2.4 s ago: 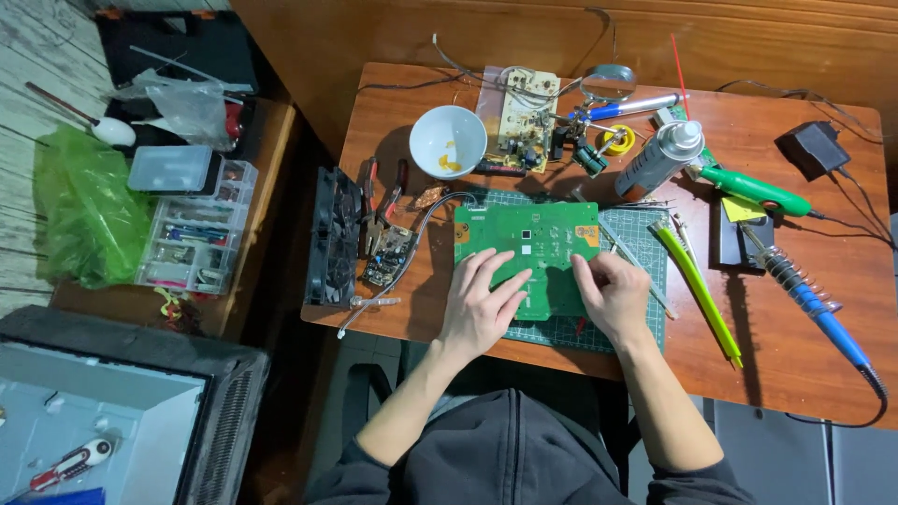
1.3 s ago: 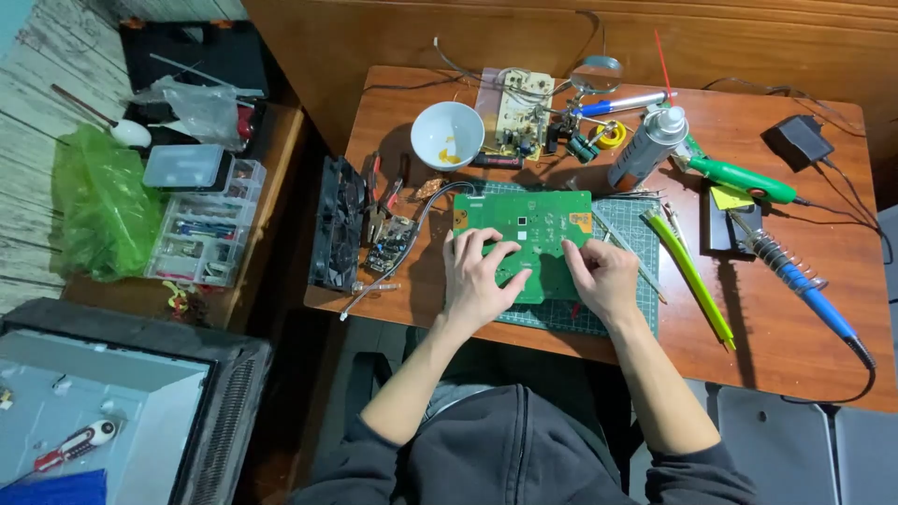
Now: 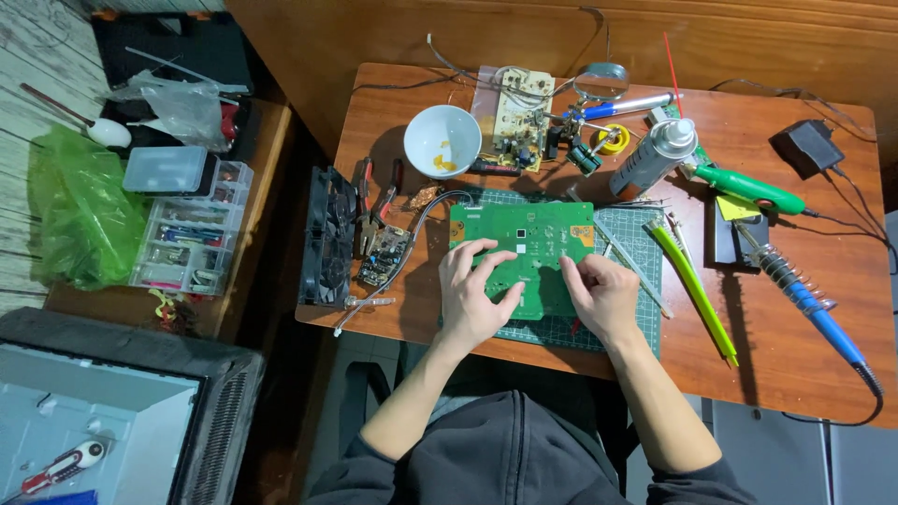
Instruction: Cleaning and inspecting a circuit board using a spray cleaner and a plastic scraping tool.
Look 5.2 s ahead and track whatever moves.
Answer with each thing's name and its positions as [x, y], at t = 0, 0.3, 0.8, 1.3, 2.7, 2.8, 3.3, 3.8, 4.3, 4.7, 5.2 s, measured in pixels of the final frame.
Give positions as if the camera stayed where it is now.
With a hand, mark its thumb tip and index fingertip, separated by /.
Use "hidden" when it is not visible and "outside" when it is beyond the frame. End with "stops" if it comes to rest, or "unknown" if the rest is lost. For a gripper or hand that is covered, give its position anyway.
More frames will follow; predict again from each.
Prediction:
thin red-handled scraping tool: [575, 324] [575, 324] [575, 324] [575, 324] [629, 307] [628, 309] [632, 302] [648, 282] [630, 342] [581, 326] [585, 325]
left hand: [519, 283]/[514, 259] [519, 285]/[518, 257] [517, 283]/[520, 253] [521, 280]/[521, 250] [544, 294]/[528, 258] [539, 287]/[524, 258] [561, 289]/[550, 258] [572, 294]/[555, 249] [537, 284]/[532, 254] [528, 288]/[530, 243] [528, 287]/[523, 234]
right hand: [566, 258]/[580, 288] [566, 258]/[579, 288] [565, 258]/[581, 288] [575, 259]/[586, 283] [610, 262]/[617, 263] [610, 264]/[619, 266] [651, 263]/[642, 249] [690, 262]/[706, 243] [622, 293]/[584, 277] [561, 291]/[548, 307] [563, 285]/[553, 298]

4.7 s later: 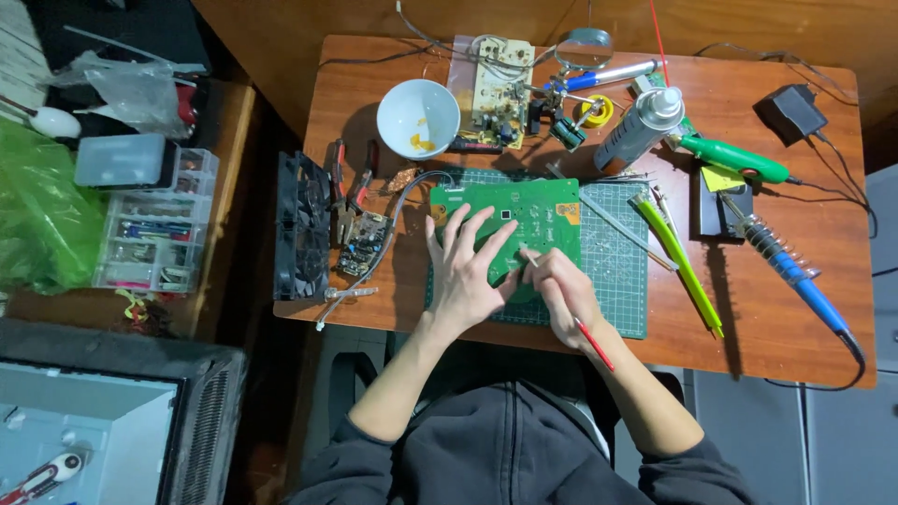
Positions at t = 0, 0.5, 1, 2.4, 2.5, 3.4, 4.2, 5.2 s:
left hand: [515, 271]/[515, 225] [515, 271]/[507, 216] [522, 270]/[495, 212] [470, 255]/[450, 213] [477, 259]/[454, 213] [483, 260]/[466, 217] [505, 257]/[494, 235] [507, 253]/[495, 236]
right hand: [549, 275]/[536, 291] [551, 268]/[541, 282] [569, 270]/[549, 273] [561, 275]/[541, 267] [559, 274]/[542, 266] [571, 270]/[545, 267] [533, 285]/[539, 289] [531, 281]/[543, 298]

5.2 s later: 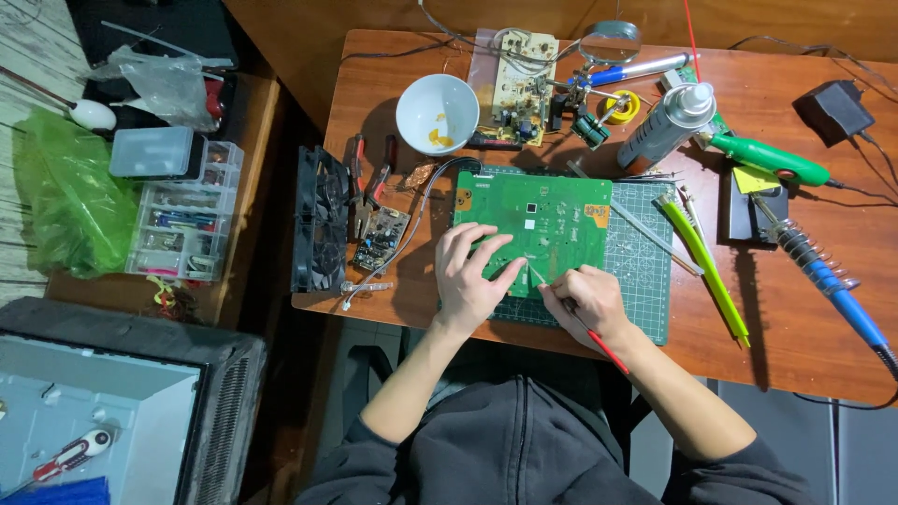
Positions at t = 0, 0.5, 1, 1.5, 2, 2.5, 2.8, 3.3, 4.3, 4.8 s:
spray can with red straw: [666, 126] [666, 126] [666, 126] [666, 126] [666, 126] [667, 127] [733, 136] [635, 255] [628, 312] [618, 306]
thin red-handled scraping tool: [578, 320] [580, 318] [587, 320] [666, 312] [594, 364] stops
left hand: [523, 255]/[511, 237] [522, 256]/[506, 227] [523, 256]/[506, 227] [534, 263]/[512, 235] [529, 262]/[516, 236] [544, 279]/[517, 241] [550, 305]/[519, 244] [547, 294]/[514, 242] stops
right hand: [546, 284]/[558, 302] [546, 282]/[563, 302] [546, 283]/[563, 302] [630, 255]/[629, 250] [624, 261]/[614, 244] [635, 144]/[731, 93] [718, 158]/[827, 114] [570, 269]/[626, 211] [610, 327]/[610, 279] [598, 322]/[591, 277]

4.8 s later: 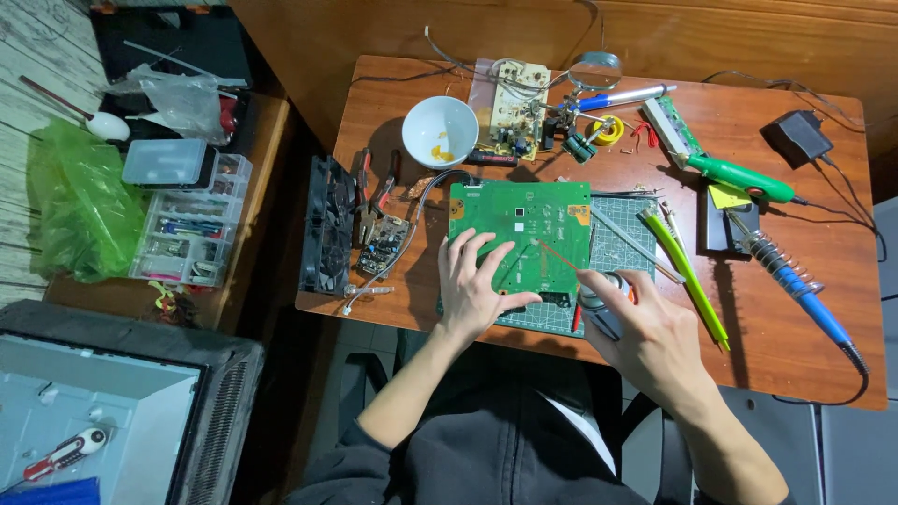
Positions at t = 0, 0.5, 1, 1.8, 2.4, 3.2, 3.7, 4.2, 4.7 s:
spray can with red straw: [605, 304] [604, 303] [603, 304] [611, 309] [605, 309] [595, 306] [665, 290] [675, 180] [652, 144]
right hand: [586, 318]/[579, 274] [588, 320]/[582, 274] [587, 321]/[581, 276] [592, 321]/[590, 285] [587, 322]/[581, 283] [583, 326]/[572, 281] [621, 305]/[652, 246] [656, 168]/[728, 139] [637, 139]/[694, 109]

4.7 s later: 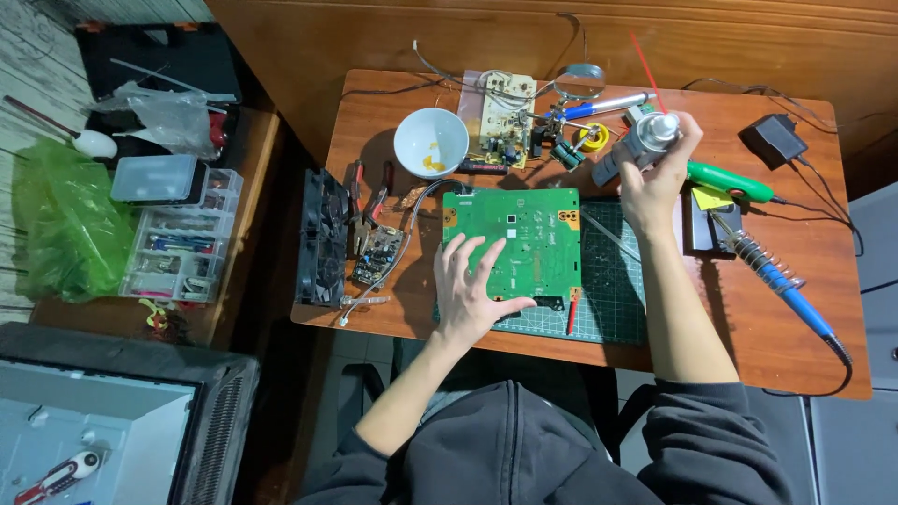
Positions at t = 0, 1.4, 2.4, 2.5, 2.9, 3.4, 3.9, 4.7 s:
thin red-handled scraping tool: [574, 302] [582, 252] [572, 270] [560, 264] [553, 256] stops
left hand: [533, 302]/[504, 242] [532, 301]/[503, 242] [521, 264]/[513, 260] [516, 258]/[508, 259] [531, 270]/[505, 228] stops
right hand: [622, 144]/[674, 115] [586, 253]/[588, 251] [540, 268]/[539, 264] [545, 265]/[542, 262] [561, 260]/[556, 259] stops

